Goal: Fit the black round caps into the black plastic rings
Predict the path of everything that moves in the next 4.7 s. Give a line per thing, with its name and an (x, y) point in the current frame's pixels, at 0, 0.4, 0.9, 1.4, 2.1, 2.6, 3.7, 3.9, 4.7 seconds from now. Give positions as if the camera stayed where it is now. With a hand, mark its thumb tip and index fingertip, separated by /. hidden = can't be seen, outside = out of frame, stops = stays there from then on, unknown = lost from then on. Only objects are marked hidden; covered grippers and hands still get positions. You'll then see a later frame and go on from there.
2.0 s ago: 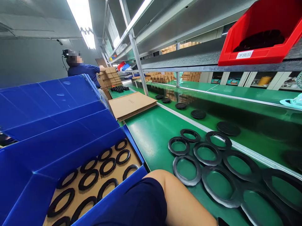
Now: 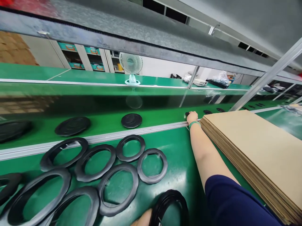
black plastic ring: hidden (166, 216) (153, 199) (147, 197) (148, 197) (150, 199) (150, 196) (149, 203) (150, 208)
black round cap: (188, 115) (183, 116) (155, 179) (152, 199) (151, 198) (152, 199) (150, 195) (149, 201) (150, 207)
right hand: (186, 113)/(188, 113) (185, 114)/(185, 115) (159, 174)/(157, 174) (155, 205)/(151, 199) (153, 203)/(152, 201) (154, 204)/(153, 203) (158, 181)/(155, 172) (154, 183)/(154, 182) (151, 222)/(147, 189)

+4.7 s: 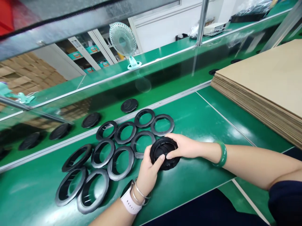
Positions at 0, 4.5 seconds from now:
black plastic ring: (165, 153) (161, 93)
black round cap: (165, 153) (160, 93)
black plastic ring: (162, 125) (192, 157)
left hand: (162, 153)/(158, 146) (193, 177)/(191, 160)
right hand: (166, 159)/(161, 143) (168, 103)/(164, 93)

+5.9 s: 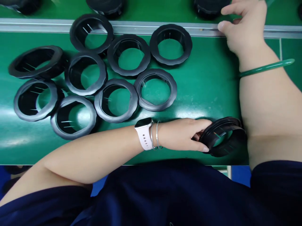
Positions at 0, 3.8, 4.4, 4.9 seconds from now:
black plastic ring: (223, 136) (214, 110) (211, 114) (204, 109)
black round cap: hidden outside (272, 13) (273, 1)
left hand: (211, 153)/(213, 140) (208, 126)/(203, 113) (200, 129)/(202, 118) (197, 125)/(193, 112)

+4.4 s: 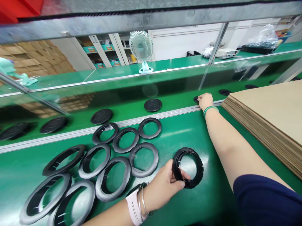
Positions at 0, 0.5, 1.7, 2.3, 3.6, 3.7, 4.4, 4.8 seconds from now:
black plastic ring: (188, 168) (183, 166) (169, 160) (170, 161) (171, 166) stops
black round cap: (198, 99) (191, 101) (169, 159) (169, 160) (170, 164) stops
left hand: (185, 186)/(184, 173) (182, 182)/(176, 169) (171, 177)/(163, 158) (172, 177)/(164, 162) (169, 168)/(162, 156) (169, 168)/(162, 156) (166, 165)/(161, 157) (167, 165)/(163, 157)
right hand: (199, 99)/(198, 98) (192, 99)/(191, 99) (171, 164)/(170, 163) (174, 162)/(166, 154) (170, 156)/(172, 151) (170, 156)/(172, 151) (170, 172)/(165, 153) (169, 168)/(167, 154)

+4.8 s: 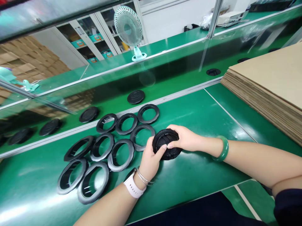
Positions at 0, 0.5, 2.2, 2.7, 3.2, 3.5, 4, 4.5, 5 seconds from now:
black plastic ring: (167, 144) (171, 121) (154, 90) stops
black round cap: (167, 143) (171, 120) (154, 89) stops
black plastic ring: (143, 137) (143, 137) (168, 143) (167, 142) (165, 141) (163, 136) stops
black round cap: (213, 72) (213, 72) hidden hidden (183, 87) (156, 131) (156, 137) (159, 135) (162, 133)
left hand: (165, 144)/(161, 138) (160, 146)/(152, 135) (171, 165)/(180, 153) unknown
right hand: (167, 146)/(165, 135) (173, 122)/(173, 113) unknown

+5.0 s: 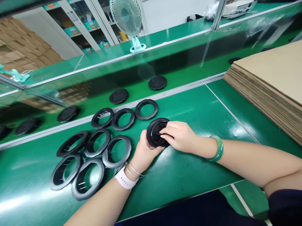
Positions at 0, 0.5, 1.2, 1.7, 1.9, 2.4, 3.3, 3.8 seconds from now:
black plastic ring: (159, 132) (158, 133) (158, 132) (162, 136) (163, 137) (162, 137) (169, 109) (168, 107)
black round cap: (159, 132) (158, 133) (158, 131) (162, 136) (163, 136) (162, 137) (169, 108) (168, 106)
black plastic ring: (146, 109) (146, 109) (146, 109) (146, 109) (146, 109) (146, 109) (146, 109) (163, 145)
left hand: (165, 146)/(154, 135) (164, 146)/(153, 134) (164, 145)/(150, 131) (161, 139)/(156, 131) (160, 139)/(156, 132) (160, 139)/(155, 134) (159, 133)/(150, 117) (174, 160)/(176, 149)
right hand: (162, 134)/(160, 134) (161, 135)/(158, 134) (165, 126)/(161, 115) (162, 128)/(166, 126) (161, 129)/(166, 126) (160, 141)/(160, 130) (175, 104)/(172, 102) (175, 104)/(170, 102)

